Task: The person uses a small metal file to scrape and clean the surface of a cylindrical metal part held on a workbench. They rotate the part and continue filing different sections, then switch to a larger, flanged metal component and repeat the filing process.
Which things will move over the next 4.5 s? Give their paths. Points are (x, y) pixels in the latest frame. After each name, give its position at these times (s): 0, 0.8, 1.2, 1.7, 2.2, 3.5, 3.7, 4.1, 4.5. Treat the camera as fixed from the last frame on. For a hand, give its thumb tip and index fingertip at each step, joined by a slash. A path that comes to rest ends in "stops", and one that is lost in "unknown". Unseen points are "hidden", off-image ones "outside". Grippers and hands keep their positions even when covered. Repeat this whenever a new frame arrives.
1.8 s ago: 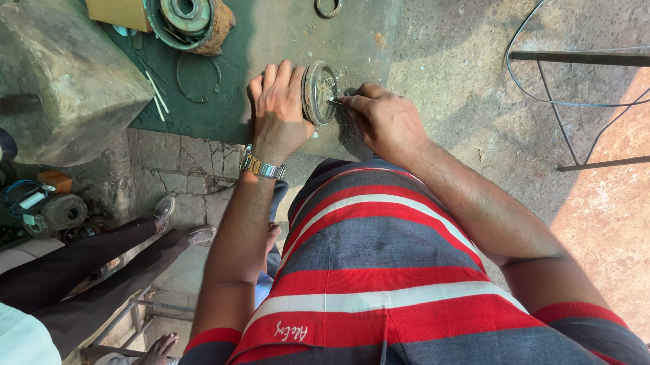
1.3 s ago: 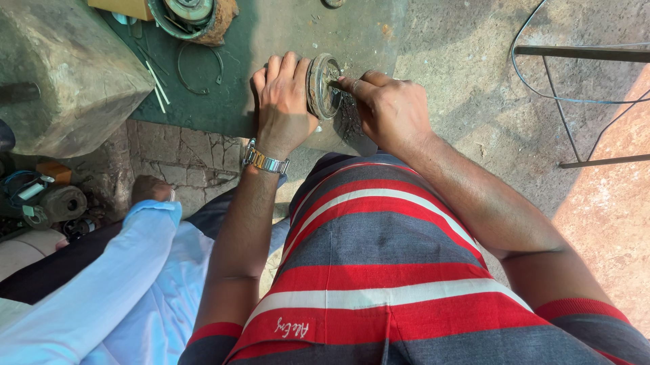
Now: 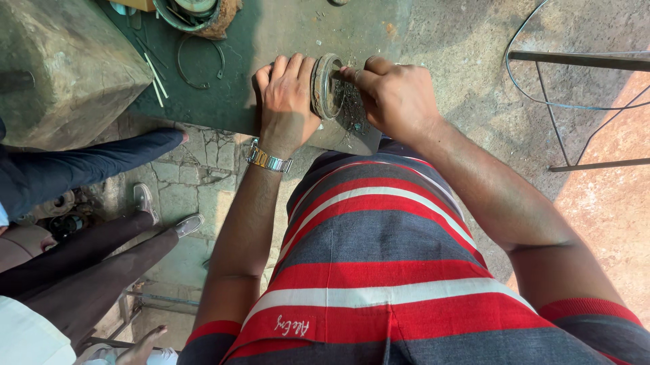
cylindrical metal part: (322, 87) (321, 86) (321, 85) (321, 86) (320, 88) (321, 84) (319, 82) (317, 76) (317, 74)
small flat metal file: (339, 75) (342, 94) (349, 106) (344, 109) (347, 108) (344, 104) (342, 99) (341, 92) (342, 89)
left hand: (313, 105)/(311, 61) (309, 106)/(309, 60) (304, 104)/(309, 59) (316, 100)/(310, 59) (315, 104)/(308, 66) (311, 102)/(307, 58) (312, 101)/(304, 58) (308, 100)/(301, 54) (309, 95)/(300, 46)
right hand: (366, 89)/(347, 73) (361, 105)/(347, 95) (356, 120)/(344, 97) (342, 119)/(337, 97) (352, 121)/(346, 104) (351, 115)/(344, 100) (347, 110)/(340, 92) (347, 102)/(339, 87) (349, 99)/(341, 85)

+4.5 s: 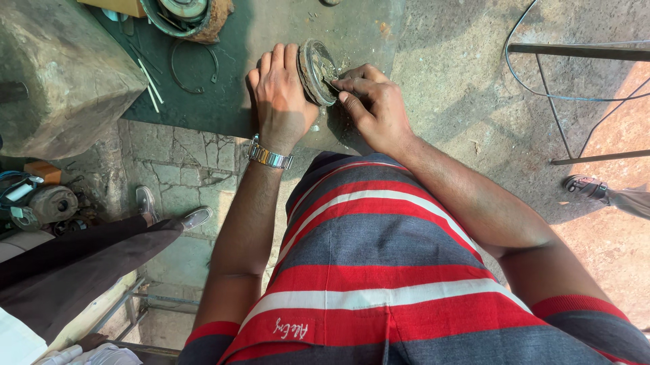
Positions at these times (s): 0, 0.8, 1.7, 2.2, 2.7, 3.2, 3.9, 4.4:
cylindrical metal part: (313, 74) (313, 75) (314, 79) (316, 82) (323, 83) (326, 86) (321, 96) (315, 92)
small flat metal file: (338, 89) (340, 91) (344, 83) (344, 85) (354, 90) (355, 92) (354, 98) (346, 105)
left hand: (306, 95)/(294, 47) (306, 98)/(295, 50) (312, 97)/(297, 49) (321, 94)/(303, 54) (330, 93)/(308, 57) (317, 104)/(311, 64) (322, 113)/(306, 74) (320, 103)/(299, 71)
right hand: (345, 99)/(337, 84) (346, 102)/(337, 87) (347, 90)/(342, 76) (348, 92)/(340, 77) (359, 96)/(352, 86) (355, 96)/(349, 88) (357, 103)/(349, 96) (358, 113)/(347, 100)

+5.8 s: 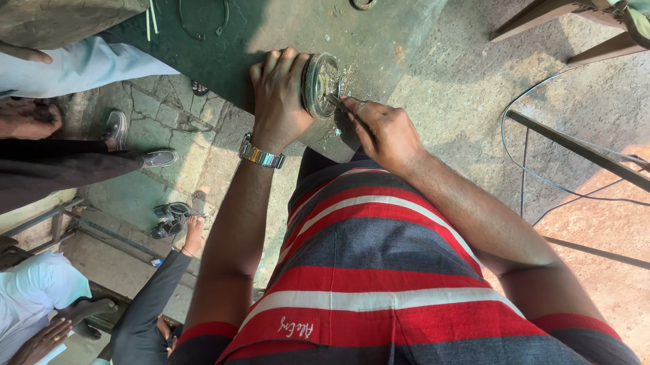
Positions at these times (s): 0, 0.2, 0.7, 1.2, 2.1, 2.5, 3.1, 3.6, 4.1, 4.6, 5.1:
small flat metal file: (341, 105) (340, 105) (339, 104) (347, 93) (343, 90) (342, 98) (341, 95) (340, 95) (343, 89) (345, 88) (343, 93)
right hand: (353, 121)/(343, 98) (352, 121)/(343, 97) (355, 126)/(342, 98) (356, 111)/(353, 96) (353, 100)/(349, 85) (350, 108)/(344, 93) (350, 106)/(347, 89) (351, 106)/(347, 90) (354, 100)/(350, 82) (352, 99)/(350, 77) (349, 98)/(343, 81)

